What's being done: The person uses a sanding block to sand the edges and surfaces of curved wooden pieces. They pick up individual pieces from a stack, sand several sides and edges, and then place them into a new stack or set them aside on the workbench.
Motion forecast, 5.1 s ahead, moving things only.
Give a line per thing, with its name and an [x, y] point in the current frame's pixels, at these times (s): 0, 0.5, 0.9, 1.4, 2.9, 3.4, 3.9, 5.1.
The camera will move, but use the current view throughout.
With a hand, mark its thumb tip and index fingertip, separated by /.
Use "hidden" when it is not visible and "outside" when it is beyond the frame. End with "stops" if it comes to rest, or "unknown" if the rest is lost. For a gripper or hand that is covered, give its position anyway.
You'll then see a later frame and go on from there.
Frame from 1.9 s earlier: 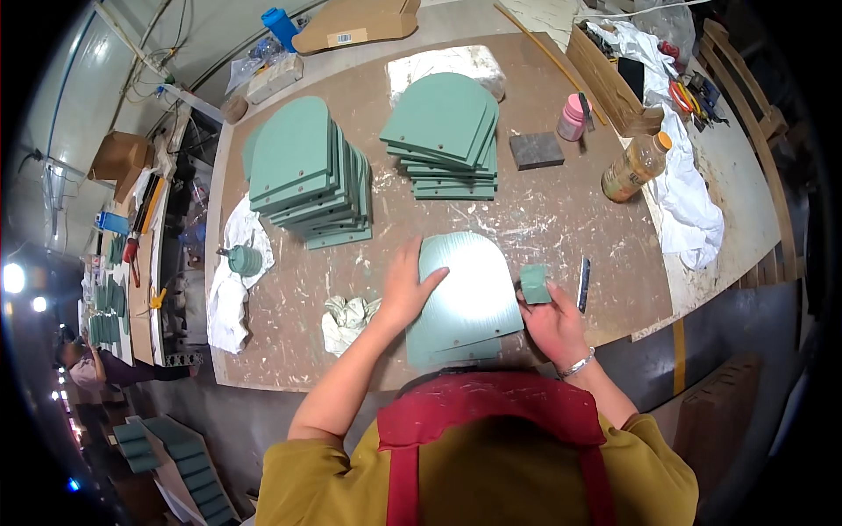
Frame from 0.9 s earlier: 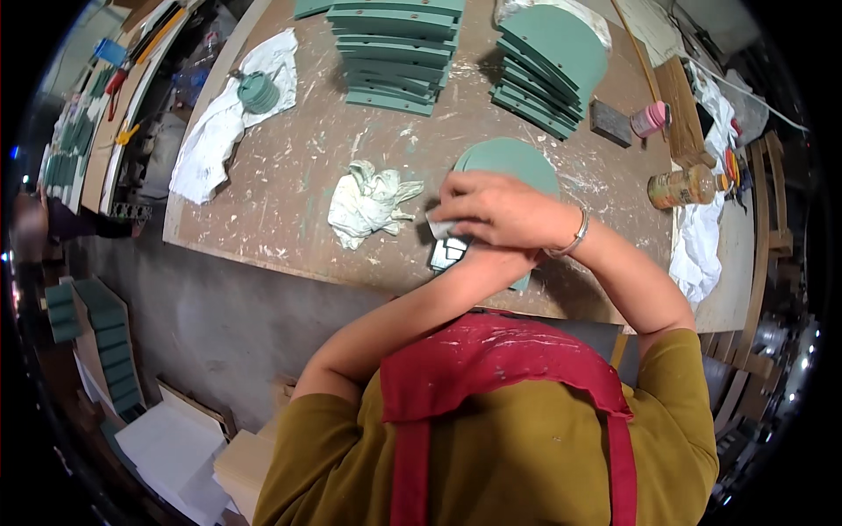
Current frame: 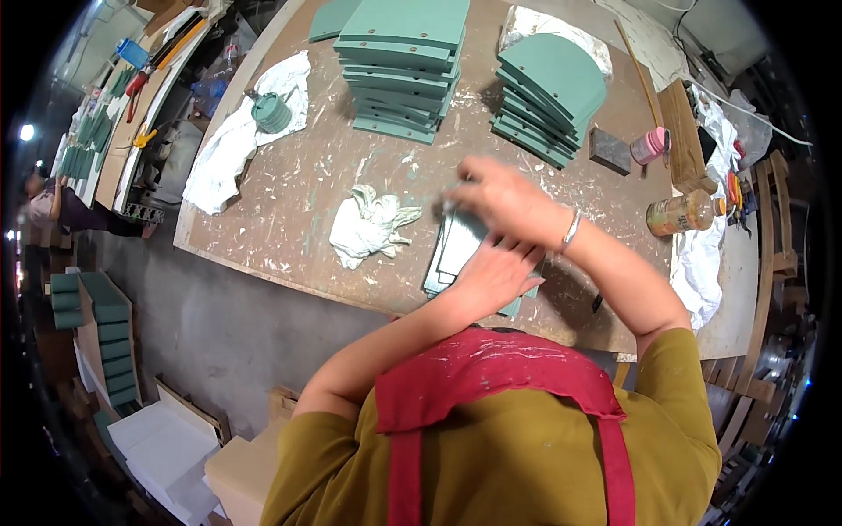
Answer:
small green-stained sponge block: [454, 201] [486, 166] [522, 168] [560, 210] [533, 308] [556, 311] [508, 305] [574, 302]
green arched wooden panel: [489, 243] [494, 232] [500, 229] [501, 229] [499, 234] [498, 240] [500, 241] [483, 245]
left hand: [534, 284]/[539, 242] [528, 278]/[538, 235] [519, 275]/[531, 233] [519, 276]/[532, 235] [503, 227]/[517, 188] [509, 256]/[537, 230] [512, 256]/[539, 229] [469, 311]/[506, 301]
right hand: [468, 210]/[457, 203] [497, 171]/[492, 156] [523, 172]/[526, 162] [558, 215]/[566, 208] [537, 324]/[540, 296] [546, 322]/[568, 307] [500, 318]/[522, 302] [566, 315]/[583, 293]

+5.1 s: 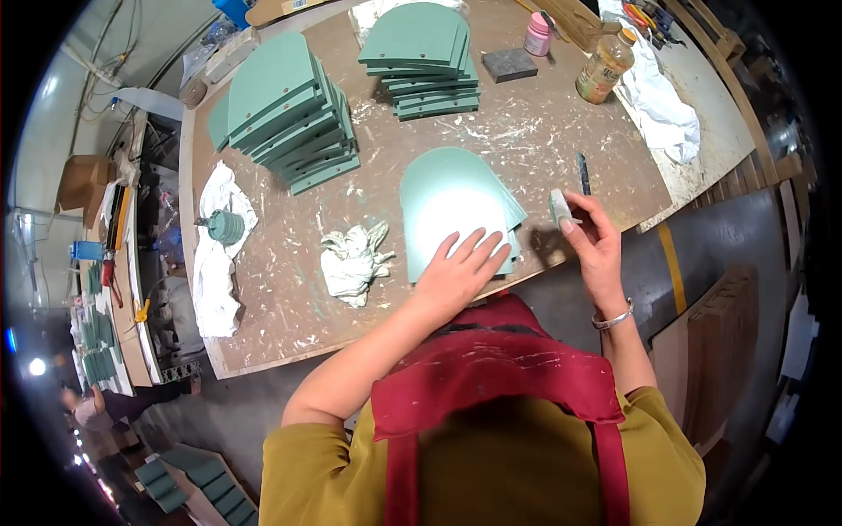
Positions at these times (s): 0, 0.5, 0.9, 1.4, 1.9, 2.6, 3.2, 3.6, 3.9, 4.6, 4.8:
small green-stained sponge block: [560, 209] [460, 294] [446, 281] [517, 193] [434, 154] [495, 147] [498, 131] [419, 172] [382, 221] [395, 185] [388, 202]
green arched wooden panel: [455, 214] [463, 210] [452, 198] [473, 211] [449, 214] [448, 213] [440, 200] [432, 207] [439, 192] [448, 201] [448, 199]
crumpled stained white rag: [354, 262] [395, 187] [520, 197] [454, 134] [520, 261] [354, 253] stops
left hand: [482, 276]/[505, 248] [392, 202]/[377, 180] [498, 209]/[504, 179] [438, 146]/[428, 126] [497, 279]/[521, 251] [473, 277]/[472, 226] [398, 221]/[406, 223] [497, 228]/[478, 192] [504, 221]/[477, 181] [514, 226]/[487, 188] [512, 228]/[488, 192]
right hand: [561, 224]/[563, 196] [467, 309]/[446, 285] [448, 296]/[433, 273] [525, 198]/[510, 182] [439, 150]/[423, 149] [511, 139]/[491, 138] [511, 127]/[494, 118] [428, 175]/[418, 162] [397, 227]/[386, 218] [407, 191]/[393, 184] [404, 203]/[388, 197]

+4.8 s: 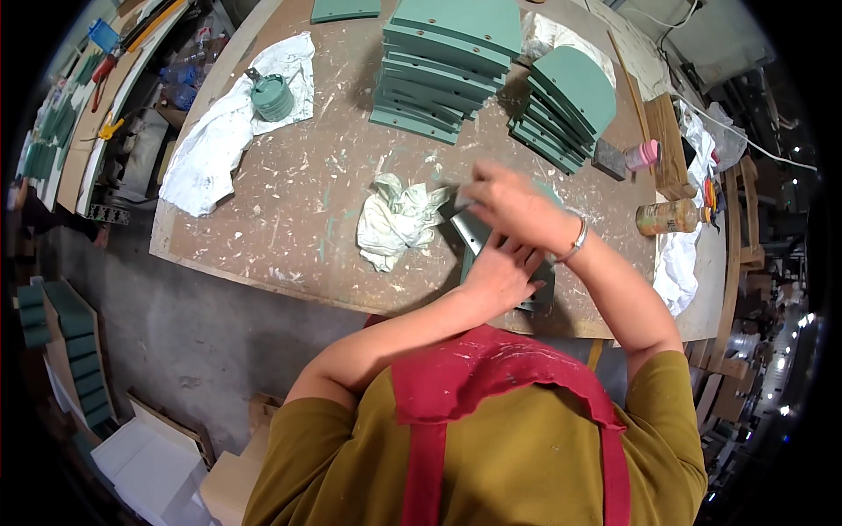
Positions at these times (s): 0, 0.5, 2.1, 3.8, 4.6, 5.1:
small green-stained sponge block: [464, 197] [453, 212] [465, 185] [476, 197] [547, 181] [559, 197]
right hand: [478, 209]/[467, 193] [465, 224]/[454, 209] [476, 195]/[472, 182] [487, 210]/[483, 201] [550, 188]/[551, 178] [561, 205]/[564, 196]

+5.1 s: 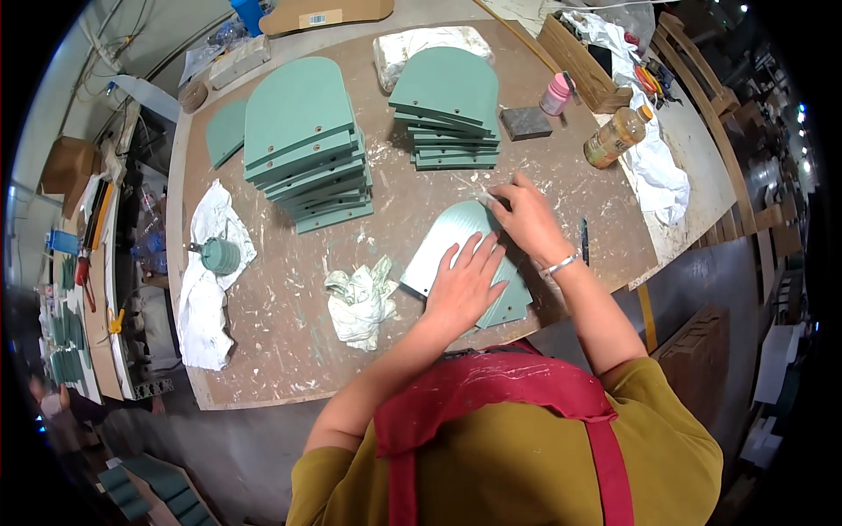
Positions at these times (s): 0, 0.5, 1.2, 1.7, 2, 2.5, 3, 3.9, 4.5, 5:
small green-stained sponge block: [489, 199] [523, 206] [512, 219] [516, 201] [523, 201] [423, 248] [248, 260] [217, 244] [222, 242] [220, 251]
flat paint-coated stirring stick: [199, 249] [199, 249] [199, 249] [199, 249] [199, 249] [199, 249] [217, 238] [217, 242] [211, 252] [211, 251]
left hand: [501, 283]/[498, 247] [490, 278]/[490, 242] [477, 273]/[478, 235] [480, 264]/[480, 234] [483, 261]/[482, 234] [220, 274]/[226, 277] [213, 235]/[211, 235] [197, 233]/[202, 240] [199, 252]/[196, 250] [198, 253]/[194, 252]
right hand: [494, 205]/[494, 194] [531, 214]/[528, 197] [520, 228]/[510, 207] [521, 210]/[515, 192] [527, 207]/[521, 189] [432, 251]/[411, 234] [245, 257]/[244, 256] [230, 242]/[214, 243] [219, 241]/[226, 238] [216, 248]/[224, 252]

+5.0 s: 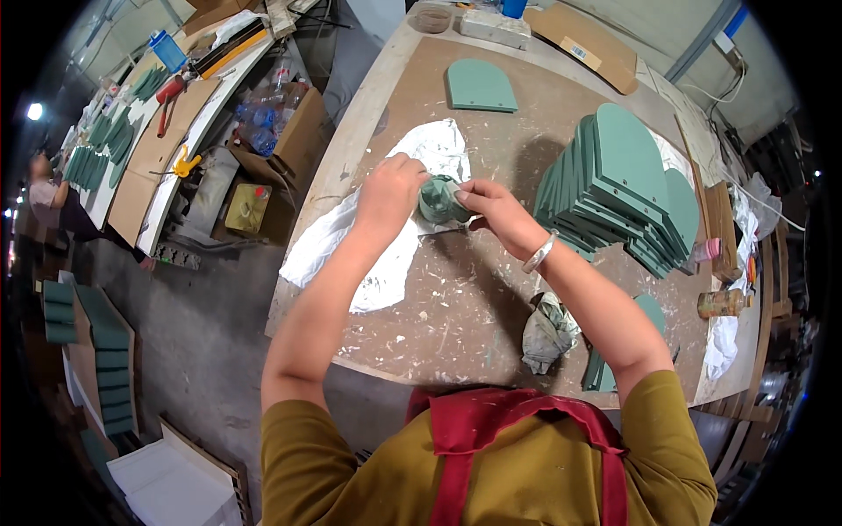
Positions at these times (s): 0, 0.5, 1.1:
right hand: [458, 193]/[453, 200] [468, 177]/[460, 181] [459, 201]/[452, 202]

